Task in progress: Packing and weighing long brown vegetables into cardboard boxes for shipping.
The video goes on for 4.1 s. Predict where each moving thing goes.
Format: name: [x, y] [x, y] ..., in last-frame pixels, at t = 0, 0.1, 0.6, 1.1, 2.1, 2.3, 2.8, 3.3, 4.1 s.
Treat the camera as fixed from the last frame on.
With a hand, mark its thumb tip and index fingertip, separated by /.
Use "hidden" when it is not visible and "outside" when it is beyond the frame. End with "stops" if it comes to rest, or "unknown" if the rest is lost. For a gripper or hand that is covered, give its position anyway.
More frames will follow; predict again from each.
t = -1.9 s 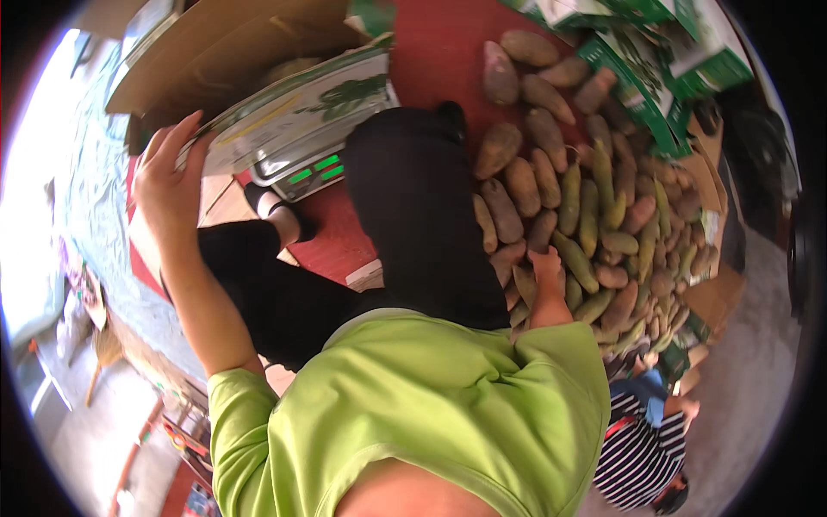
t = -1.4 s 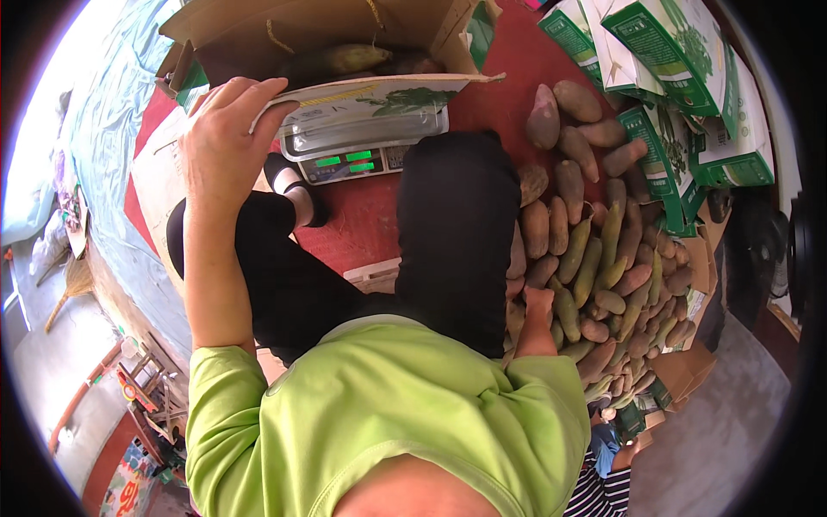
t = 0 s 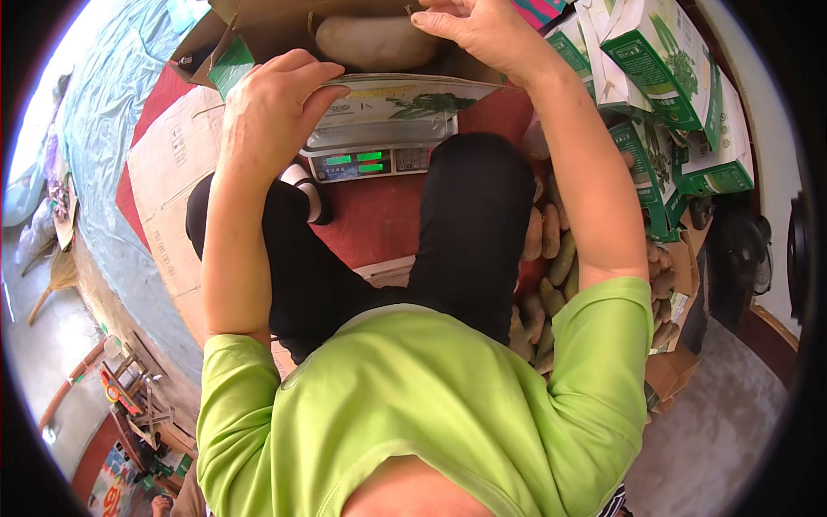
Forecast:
green and white cardboard box: [355, 65] [354, 64] [370, 74] [392, 79] [393, 83] [383, 78] [363, 67] [361, 61] [362, 55]
greenish-brown radish: [518, 329] [518, 329] [518, 329] [518, 329] [531, 298] [576, 235] [536, 24] [407, 40] [407, 40]
left hand: [333, 89]/[335, 69] [339, 90]/[338, 69] [348, 87]/[350, 60] [343, 81]/[354, 54] [340, 79]/[349, 52] [333, 77]/[339, 49] [322, 82]/[313, 56] [150, 62]/[160, 50] [212, 59]/[229, 70]
right hand: [432, 20]/[441, 4] [468, 25]/[470, 8] [556, 242]/[559, 236] [531, 295]/[535, 294] [528, 289]/[546, 274] [575, 234]/[595, 217] outside [603, 13]/[601, 2] [504, 41]/[493, 48]

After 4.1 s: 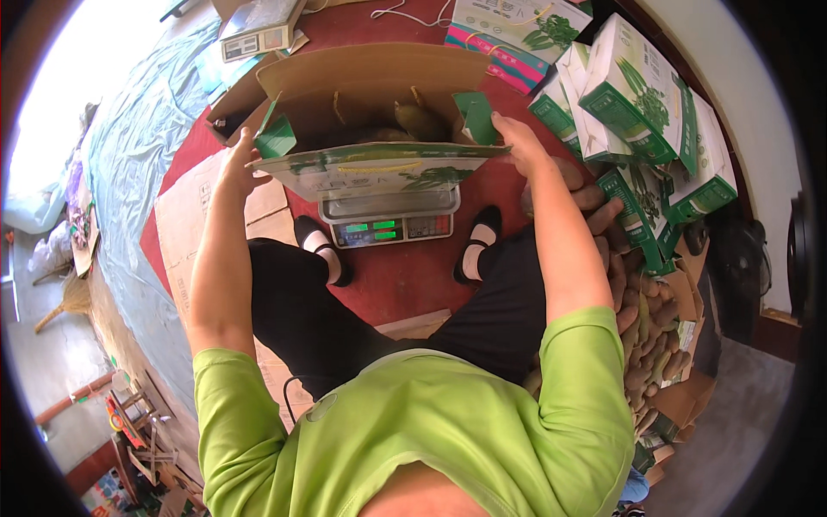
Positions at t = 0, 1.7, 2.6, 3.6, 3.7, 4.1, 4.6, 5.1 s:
green and white cardboard box: [377, 136] [261, 391] [267, 376] hidden hidden hidden hidden hidden
green and white cardboard box: [704, 168] [704, 168] [704, 168] [704, 168] [704, 168] [704, 168] [704, 178] [722, 208]
left hand: [249, 127]/[263, 139] [211, 433]/[223, 422] [210, 216]/[219, 199] [376, 190]/[379, 180] [374, 191]/[377, 181] [355, 191]/[358, 183] [354, 192]/[355, 186] [355, 198]/[358, 189]
right hand: [493, 116]/[484, 122] [254, 354]/[273, 350] [457, 115]/[447, 101] [648, 218]/[648, 215] [657, 225]/[658, 222] [678, 230]/[685, 238] [682, 219]/[689, 227] [722, 269]/[723, 276]

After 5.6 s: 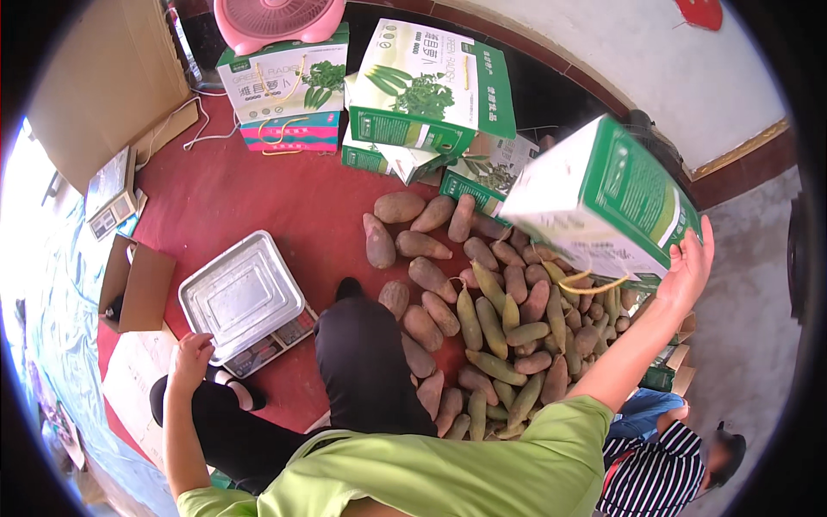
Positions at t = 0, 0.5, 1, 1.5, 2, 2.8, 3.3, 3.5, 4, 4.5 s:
green and white cardboard box: [601, 200] [527, 285] [200, 221] [167, 302] [192, 288] [198, 291] [195, 296] [199, 298] [195, 306] [198, 310]
long green radish: hidden hidden hidden hidden hidden [502, 394] [502, 394] [502, 393] [478, 372] [200, 308]
left hand: [210, 350]/[209, 339] [205, 361]/[204, 349] [172, 356]/[160, 332] [150, 354]/[108, 341] [167, 344]/[163, 339] [158, 353]/[154, 345] [159, 356]/[151, 349] [164, 353]/[158, 347] [171, 353]/[168, 352] [172, 352]/[169, 353]
right hand: [688, 232]/[702, 218] [655, 225]/[670, 184] [151, 204]/[112, 204] [255, 261]/[248, 262] [331, 263]/[323, 258] [463, 402]/[464, 402] [470, 398]/[480, 384] [478, 395]/[485, 385] [487, 363]/[499, 346] [230, 273]/[236, 229]

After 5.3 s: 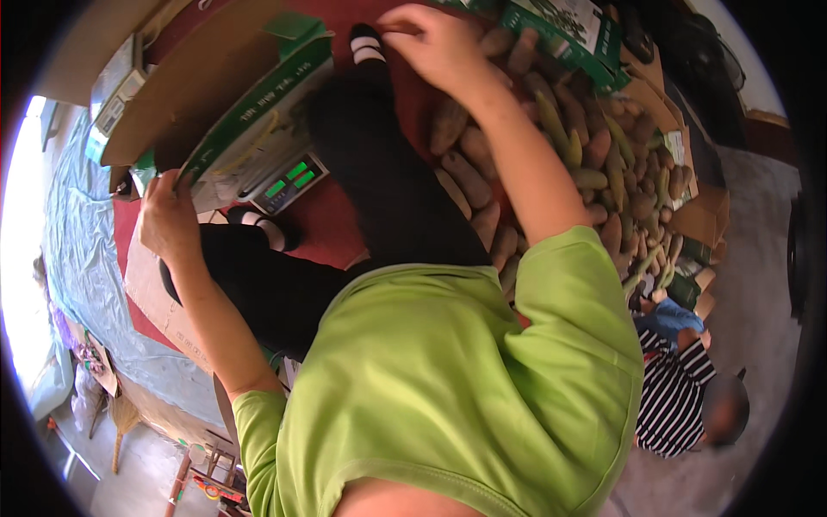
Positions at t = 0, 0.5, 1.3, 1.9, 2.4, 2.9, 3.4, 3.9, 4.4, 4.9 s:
long green radish: hidden [527, 250] [528, 220] [234, 23] hidden hidden hidden hidden hidden hidden
long green radish: [588, 178] [588, 178] [588, 178] [588, 178] [588, 178] [588, 178] [586, 181] [553, 146] outside [200, 48]
right hand: [390, 43]/[389, 29] [525, 254]/[534, 243] [525, 216]/[540, 198] [260, 9]/outside [386, 56]/[388, 41] [578, 176]/[585, 192] [581, 176]/[575, 181] [543, 161]/[539, 159] [407, 5]/outside [232, 23]/[242, 7]

